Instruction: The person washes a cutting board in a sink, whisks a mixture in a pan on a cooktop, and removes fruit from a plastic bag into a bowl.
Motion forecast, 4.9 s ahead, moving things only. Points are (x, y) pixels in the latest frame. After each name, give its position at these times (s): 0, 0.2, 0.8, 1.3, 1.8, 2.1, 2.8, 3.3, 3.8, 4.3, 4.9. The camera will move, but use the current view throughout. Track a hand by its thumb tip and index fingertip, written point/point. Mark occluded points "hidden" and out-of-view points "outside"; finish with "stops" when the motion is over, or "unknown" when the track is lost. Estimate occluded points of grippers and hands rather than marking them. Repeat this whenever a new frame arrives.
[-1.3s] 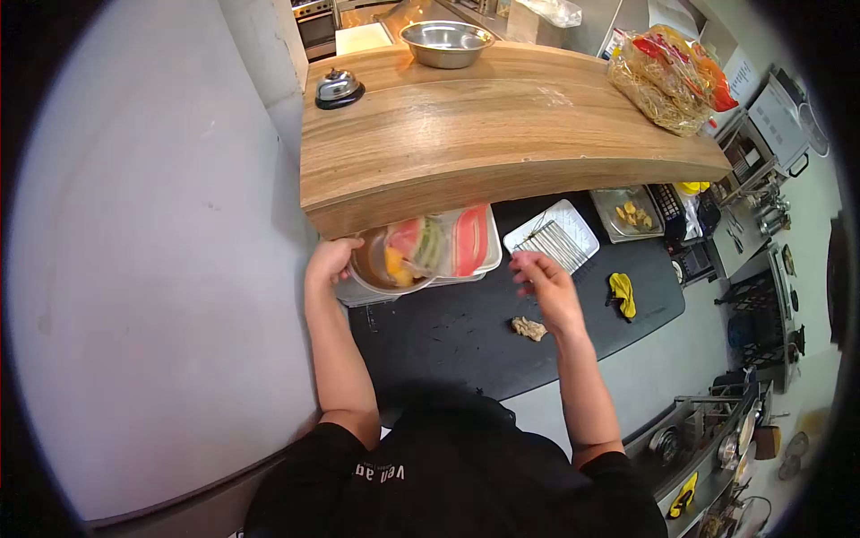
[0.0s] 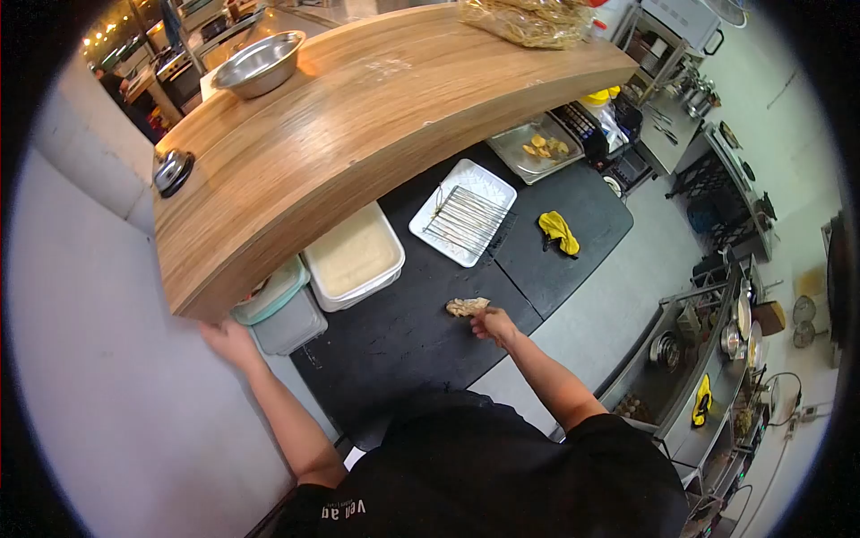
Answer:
left hand: (222, 305)/(209, 302) (247, 330)/(233, 327) (291, 331)/(272, 329) (354, 292)/(365, 312) (384, 299)/(394, 310) (480, 325)/(475, 326) (579, 268)/(572, 272) (617, 217)/(614, 219) (751, 165)/(756, 175) (786, 168)/(790, 168) (767, 133)/(771, 131)
right hand: (473, 314)/(469, 317) (509, 274)/(506, 274) (461, 243)/(472, 234) (475, 359)/(468, 359) (556, 417)/(548, 415) (610, 405)/(598, 405) (665, 351)/(662, 345) (682, 299)/(677, 295) (705, 337)/(704, 336) (734, 236)/(732, 234) (739, 216)/(738, 215)

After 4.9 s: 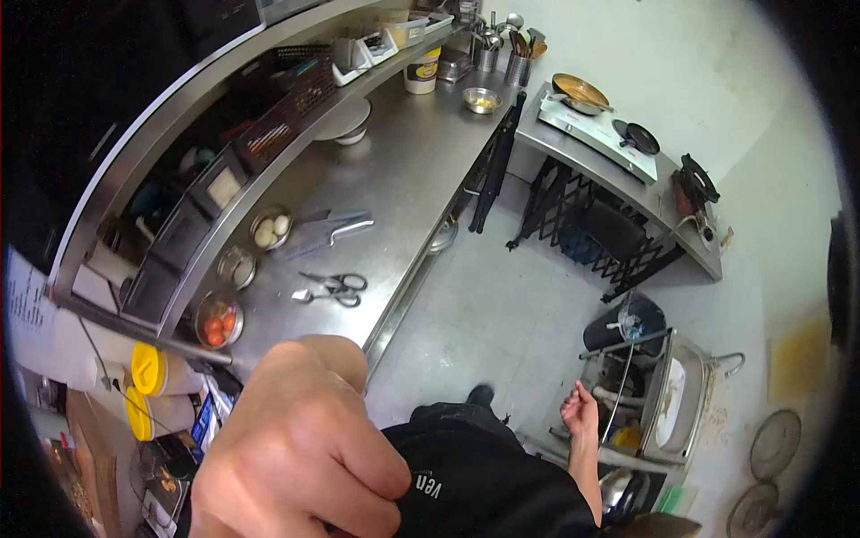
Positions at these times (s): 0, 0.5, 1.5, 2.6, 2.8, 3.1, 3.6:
small steel bowl with yellow mixture: (480, 101) (480, 101) (475, 99) (415, 163) (417, 169) (429, 155) (437, 143)
right hand: (580, 386)/(578, 383) (554, 176)/(546, 175) (486, 108)/(487, 105) (428, 160)/(418, 160) (432, 159)/(422, 158) (442, 150)/(433, 149) (453, 137)/(446, 136)

